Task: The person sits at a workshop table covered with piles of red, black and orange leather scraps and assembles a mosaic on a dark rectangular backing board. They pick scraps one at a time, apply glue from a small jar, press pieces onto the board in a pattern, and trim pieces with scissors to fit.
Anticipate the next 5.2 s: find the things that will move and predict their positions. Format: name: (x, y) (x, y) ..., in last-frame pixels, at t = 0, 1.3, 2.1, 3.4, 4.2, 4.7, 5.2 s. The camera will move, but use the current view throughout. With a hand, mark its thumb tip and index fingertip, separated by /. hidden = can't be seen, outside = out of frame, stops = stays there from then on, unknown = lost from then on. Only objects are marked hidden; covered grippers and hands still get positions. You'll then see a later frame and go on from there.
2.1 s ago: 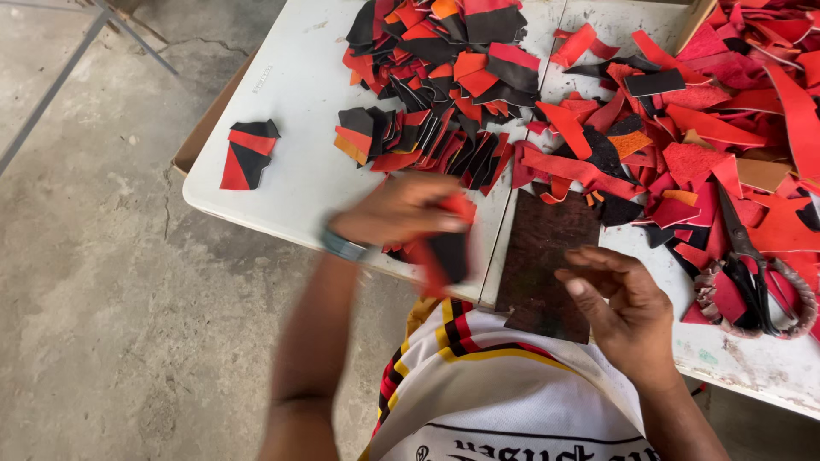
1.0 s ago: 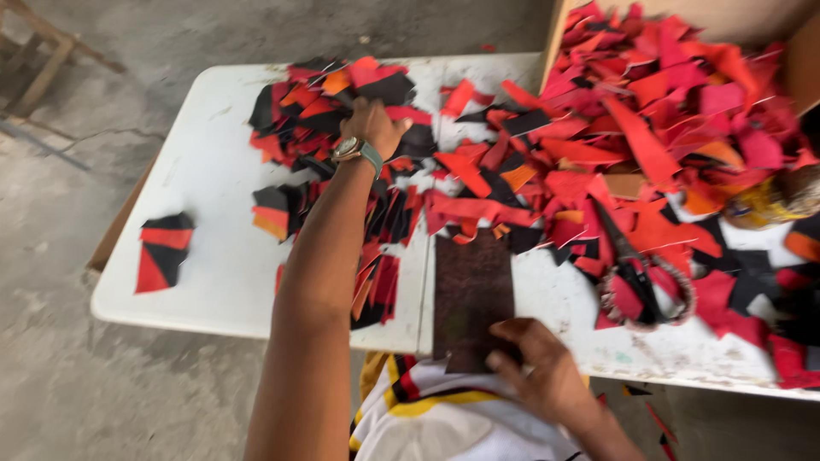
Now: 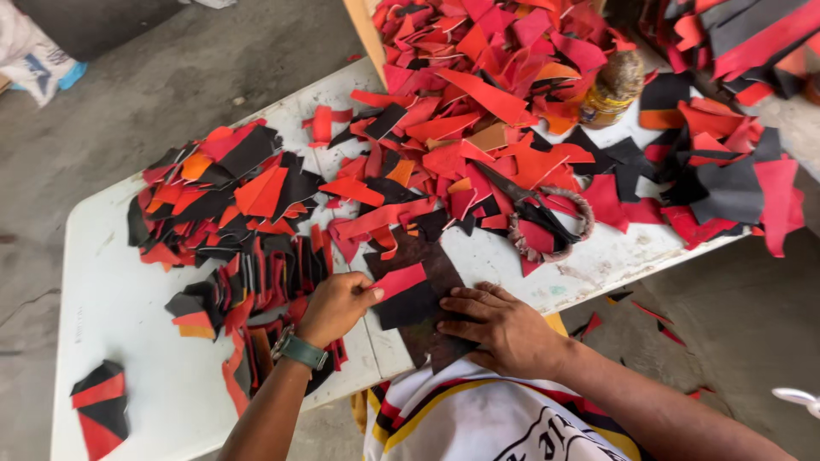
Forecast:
scissors with wrapped handles: (532, 209) (551, 193) (626, 183) (631, 180) (577, 171) (548, 182) (548, 182)
broad red leather scrap: (448, 159) (448, 159) (448, 159) (448, 159) (448, 159) (448, 159) (490, 123)
tan leather strip: (489, 137) (489, 137) (489, 137) (489, 137) (489, 137) (473, 145) (454, 154)
left hand: (380, 292)/(370, 296) (407, 270)/(396, 271) (431, 372)/(425, 371) (440, 361)/(432, 359) (443, 356)/(436, 355) (447, 353)/(440, 343) (439, 336)/(432, 327)
right hand: (471, 363)/(442, 326) (579, 214)/(583, 183) (647, 233)/(637, 213) (631, 227)/(638, 204) (595, 175)/(627, 157) (480, 151)/(444, 139) (492, 133)/(501, 146)

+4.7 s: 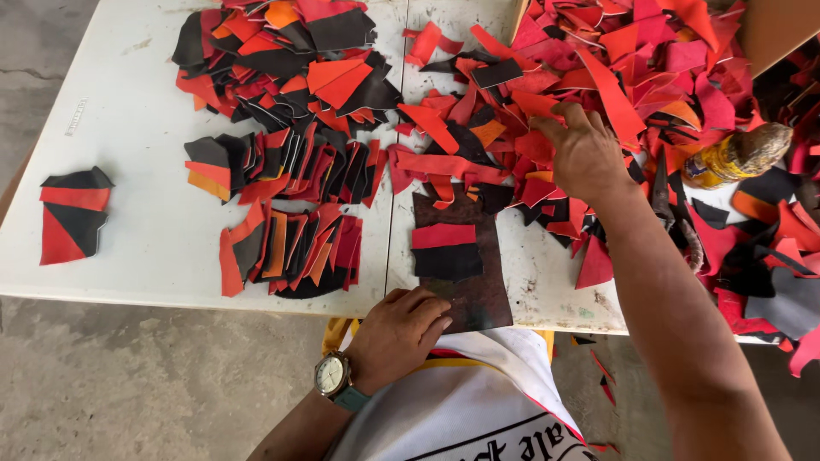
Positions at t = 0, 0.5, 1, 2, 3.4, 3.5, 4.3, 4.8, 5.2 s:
broad red leather scrap: (538, 147) (604, 128) (672, 125) hidden hidden hidden hidden hidden hidden
tan leather strip: (581, 141) (563, 139) stops
bunch of black and red leather scraps: (456, 151) (456, 151) (456, 151) (503, 108) (622, 109) (618, 106) (620, 167) (602, 169) (602, 169)
red triangular leather scrap: hidden hidden hidden hidden hidden hidden hidden (546, 83) (614, 81)
left hand: (446, 322)/(443, 310) (449, 303)/(447, 292) (427, 316)/(423, 306) (461, 320)/(465, 270) (465, 322)/(462, 271) (463, 319)/(461, 268) (449, 304)/(452, 255) (451, 304)/(453, 263) (449, 305)/(451, 265)
right hand: (562, 152)/(535, 122) (593, 140)/(590, 157) (670, 131)/(681, 145) (523, 108)/(524, 88) (627, 100)/(628, 73) (626, 95)/(630, 70) (627, 106)/(634, 88) (543, 85)/(569, 64) (647, 66)/(658, 34)

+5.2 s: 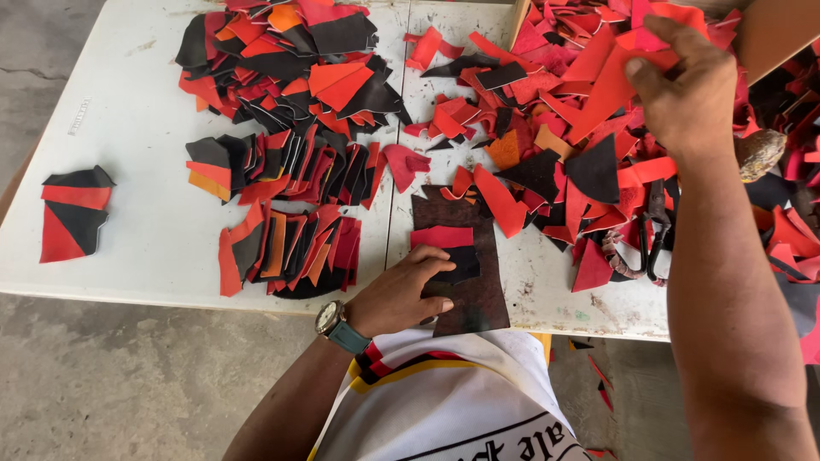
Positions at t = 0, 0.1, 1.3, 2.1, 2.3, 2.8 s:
red triangular leather scrap: (612, 87) (615, 86) (487, 237) (518, 249) (494, 255) (489, 254)
right hand: (645, 72)/(655, 41) (650, 75)/(656, 59) (505, 246)/(505, 234) (536, 227)/(523, 200) (488, 230)/(483, 211) (481, 227)/(481, 214)

